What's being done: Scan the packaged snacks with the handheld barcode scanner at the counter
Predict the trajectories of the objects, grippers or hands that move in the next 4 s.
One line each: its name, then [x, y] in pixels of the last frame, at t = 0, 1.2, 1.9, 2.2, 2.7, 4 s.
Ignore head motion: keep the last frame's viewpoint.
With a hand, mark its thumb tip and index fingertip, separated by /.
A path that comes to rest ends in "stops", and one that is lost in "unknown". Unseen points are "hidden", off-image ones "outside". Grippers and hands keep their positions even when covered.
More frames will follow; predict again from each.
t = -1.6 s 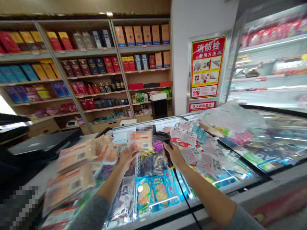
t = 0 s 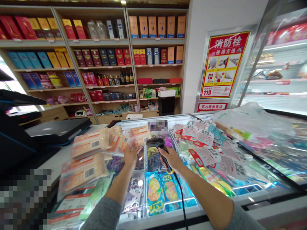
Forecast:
black handheld barcode scanner: [160, 149] [117, 148] [136, 146] [138, 146] [145, 145] [251, 134]
clear orange snack pack: [139, 135] hidden [102, 133] [99, 131] [96, 130] [96, 130]
clear orange snack pack: [229, 132] [229, 132] [229, 132] [229, 132] [229, 132] [229, 120]
right hand: [157, 148]/[161, 154] [113, 141]/[115, 150] [131, 140]/[135, 148] [133, 139]/[136, 147] [141, 138]/[145, 146] [250, 129]/[243, 136]

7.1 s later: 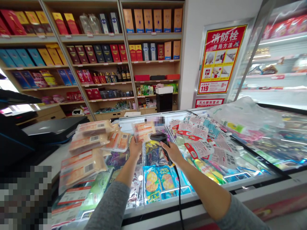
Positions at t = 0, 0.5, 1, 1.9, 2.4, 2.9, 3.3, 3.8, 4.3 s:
black handheld barcode scanner: [163, 143] [161, 145] [163, 141] [105, 171] [112, 166] [149, 148] [215, 137] [214, 139] [166, 136]
clear orange snack pack: hidden [142, 131] [128, 143] [86, 180] [84, 173] [88, 176] stops
red and white snack packet: [199, 149] [199, 149] [199, 149] [199, 149] [199, 149] [199, 149] [199, 149] [193, 145] hidden
right hand: [159, 142]/[162, 148] [157, 143]/[161, 149] [161, 139]/[163, 146] [100, 171]/[107, 175] [106, 165]/[115, 169] [146, 146]/[150, 154] [213, 133]/[212, 142] [213, 134]/[211, 142] [164, 132]/[166, 139]

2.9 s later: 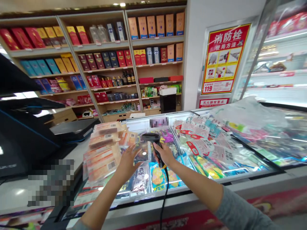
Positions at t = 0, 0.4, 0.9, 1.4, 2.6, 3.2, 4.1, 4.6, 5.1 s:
black handheld barcode scanner: [154, 144] [213, 135] [213, 137] [169, 135] [165, 142] [166, 142] [166, 142] [166, 142] [160, 139]
red and white snack packet: [201, 147] [201, 147] [194, 143] hidden [146, 133] [146, 133] [146, 133] [146, 134] [142, 133]
left hand: [140, 161]/[141, 150] [194, 148]/[193, 139] [191, 148]/[190, 142] unknown
right hand: [152, 143]/[156, 150] [210, 131]/[211, 139] [211, 132]/[210, 140] [167, 131]/[169, 138] [163, 141]/[166, 146] [164, 140]/[167, 145] [164, 140]/[166, 145] [164, 140]/[166, 144] [158, 136]/[161, 142]

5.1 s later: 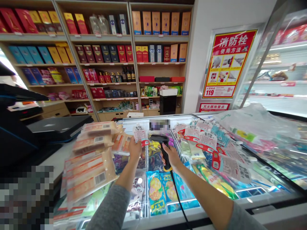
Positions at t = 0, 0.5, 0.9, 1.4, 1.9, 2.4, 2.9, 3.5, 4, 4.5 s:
black handheld barcode scanner: [163, 146] [147, 142] [161, 140] [218, 143] [229, 149] [186, 142] [169, 146] [167, 151] [167, 150] [162, 147]
red and white snack packet: [141, 135] [133, 138] [129, 138] [132, 139] stops
red and white snack packet: [206, 142] [206, 142] [206, 142] [206, 142] [208, 141] [158, 133] [146, 136] [144, 136] stops
left hand: [140, 140]/[140, 136] [128, 141]/[131, 139] [138, 141]/[140, 137] [194, 141]/[196, 137] [203, 144]/[201, 141] [156, 137]/[153, 133] [143, 136]/[142, 135] [142, 137]/[140, 135] [142, 138]/[140, 135] [141, 137]/[137, 131]
right hand: [161, 143]/[163, 149] [145, 137]/[146, 143] [160, 136]/[161, 143] [214, 137]/[216, 147] [228, 143]/[225, 152] [184, 139]/[185, 145] [167, 145]/[168, 151] [165, 150]/[166, 155] [166, 149]/[167, 154] [160, 145]/[162, 151]

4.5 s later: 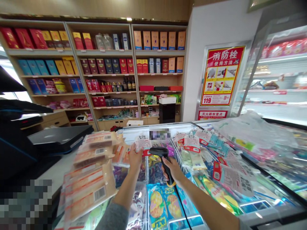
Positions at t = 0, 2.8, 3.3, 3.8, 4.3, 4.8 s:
black handheld barcode scanner: [163, 158] [168, 161] [167, 161] [168, 160] [152, 155] [229, 156]
red and white snack packet: [232, 178] [147, 146] [147, 146] [147, 147] [142, 161] [143, 157]
left hand: [142, 147]/[138, 141] [146, 147]/[142, 148] unknown
right hand: [161, 157]/[163, 162] [165, 159]/[168, 163] [165, 159]/[168, 164] [166, 159]/[169, 163] [148, 150]/[152, 157] [223, 151]/[229, 160]

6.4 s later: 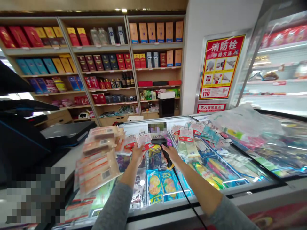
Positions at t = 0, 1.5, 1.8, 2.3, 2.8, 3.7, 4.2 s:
black handheld barcode scanner: [163, 147] [162, 150] [162, 150] [150, 146] [150, 144] [198, 132] [190, 134]
red and white snack packet: [144, 141] [142, 140] [142, 140] [132, 137] [127, 141] stops
red and white snack packet: [186, 135] [186, 135] [186, 135] [186, 135] [186, 135] [187, 132] [168, 132]
left hand: [146, 142]/[142, 139] [147, 146]/[141, 138] [146, 146]/[141, 138] [135, 142]/[129, 133] [133, 148]/[137, 143] [185, 136]/[182, 134] [165, 132]/[163, 132]
right hand: [160, 144]/[163, 150] [160, 149]/[162, 153] [161, 148]/[163, 153] [148, 144]/[152, 149] [147, 141]/[151, 146] [195, 130]/[196, 135] [187, 131]/[189, 137]

